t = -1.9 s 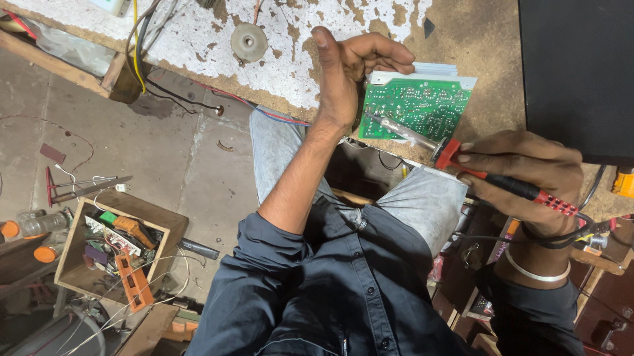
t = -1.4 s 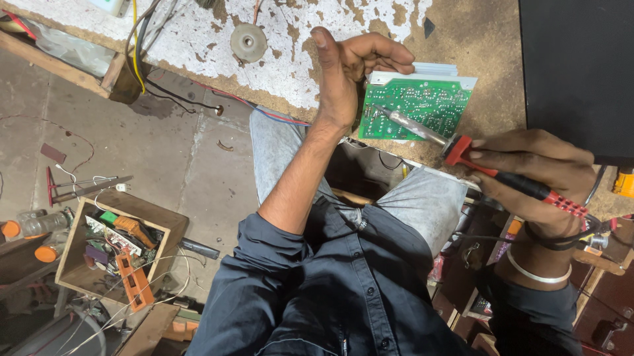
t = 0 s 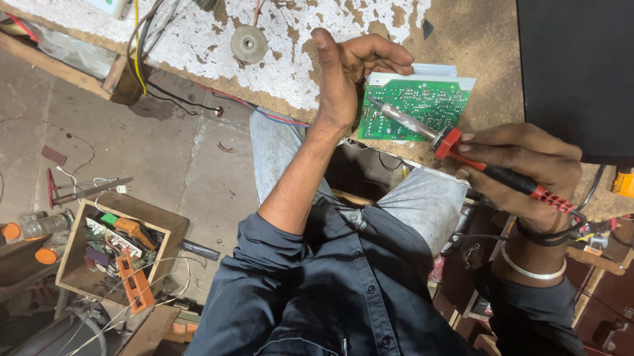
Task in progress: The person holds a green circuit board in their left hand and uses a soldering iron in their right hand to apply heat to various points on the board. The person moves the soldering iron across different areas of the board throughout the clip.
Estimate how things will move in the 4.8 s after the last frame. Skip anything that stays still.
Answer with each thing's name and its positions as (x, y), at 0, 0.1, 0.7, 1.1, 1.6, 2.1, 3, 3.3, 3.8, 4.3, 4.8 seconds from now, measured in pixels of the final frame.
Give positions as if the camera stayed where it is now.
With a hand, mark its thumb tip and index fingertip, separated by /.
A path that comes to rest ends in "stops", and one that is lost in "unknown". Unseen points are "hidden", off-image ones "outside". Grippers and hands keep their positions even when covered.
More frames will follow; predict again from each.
red and black soldering iron: (470, 160) (472, 160) (475, 155) (466, 154) (489, 163) (475, 154) (462, 159) (453, 164) (454, 162) (449, 168) (468, 167)
right hand: (459, 179)/(469, 173) (462, 175)/(470, 166) (461, 177)/(471, 173) (444, 173)/(452, 166) (466, 174)/(485, 177) (457, 175)/(466, 169) (451, 161)/(465, 145) (445, 170)/(458, 154) (446, 170)/(457, 149) (436, 166)/(451, 154) (460, 172)/(473, 161)

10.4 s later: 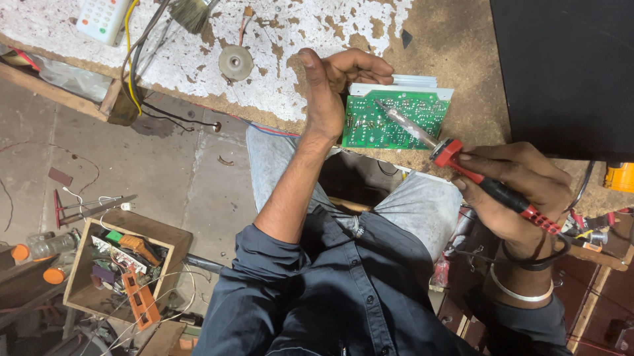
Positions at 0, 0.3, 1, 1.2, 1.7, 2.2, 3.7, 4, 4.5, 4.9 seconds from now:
green circuit board: (395, 117) (396, 115) (396, 115) (396, 116) (397, 114) (397, 114) (259, 166) (290, 146) (288, 133) (296, 120)
red and black soldering iron: (466, 171) (466, 170) (466, 169) (469, 169) (474, 169) (474, 168) (346, 184) (377, 176) (379, 172) (392, 171)
left hand: (302, 64)/(384, 76) (305, 64)/(384, 75) (306, 63)/(384, 75) (305, 63)/(385, 75) (306, 63)/(384, 75) (305, 64)/(385, 75) (132, 186)/(219, 154) (167, 134)/(255, 120) (172, 116)/(255, 108) (182, 91)/(264, 92)
right hand: (455, 175)/(469, 161) (457, 174)/(472, 161) (457, 174)/(471, 158) (461, 175)/(475, 159) (466, 174)/(480, 159) (464, 173)/(479, 156) (350, 204)/(344, 185) (375, 193)/(374, 173) (377, 191)/(375, 170) (384, 190)/(387, 167)

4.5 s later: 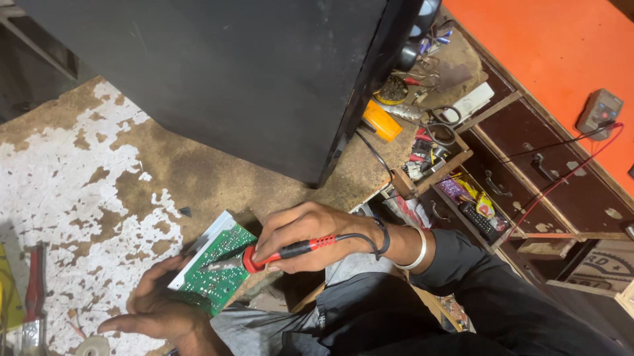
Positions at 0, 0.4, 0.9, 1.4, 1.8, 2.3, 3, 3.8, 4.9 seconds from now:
green circuit board: (216, 265) (216, 250) (226, 233) (255, 220) (290, 196) (276, 200) (246, 222) (227, 232) (222, 235)
red and black soldering iron: (268, 257) (274, 251) (290, 245) (312, 246) (370, 230) (354, 223) (366, 215) (331, 256) (326, 241)
left hand: (109, 332)/(178, 268) (106, 307)/(178, 251) (115, 277)/(187, 230) (144, 240)/(217, 207) (206, 186)/(275, 169) (194, 190)/(270, 169) (163, 237)/(231, 196) (138, 259)/(209, 208) (139, 257)/(212, 205)
right hand: (279, 271)/(263, 260) (281, 267)/(267, 252) (296, 260)/(285, 246) (312, 263)/(302, 241) (362, 236)/(367, 215) (348, 230)/(359, 216) (362, 219)/(373, 210) (328, 263)/(328, 242) (326, 250)/(327, 231)

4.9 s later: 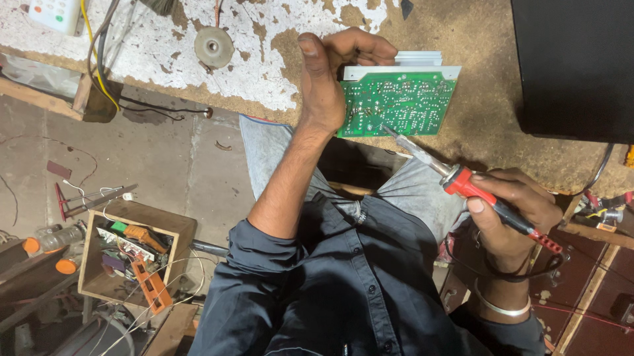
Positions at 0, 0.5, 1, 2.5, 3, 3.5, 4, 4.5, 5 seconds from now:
red and black soldering iron: (473, 191) (476, 186) (476, 188) (474, 187) (472, 189) (473, 184) (472, 184) (474, 183) (460, 203)
right hand: (469, 200)/(478, 181) (475, 193)/(481, 178) (476, 195)/(482, 179) (472, 197)/(478, 179) (471, 195)/(477, 179) (471, 189)/(477, 174) (472, 190)/(478, 176) (470, 193)/(481, 177) (450, 210)/(461, 191)

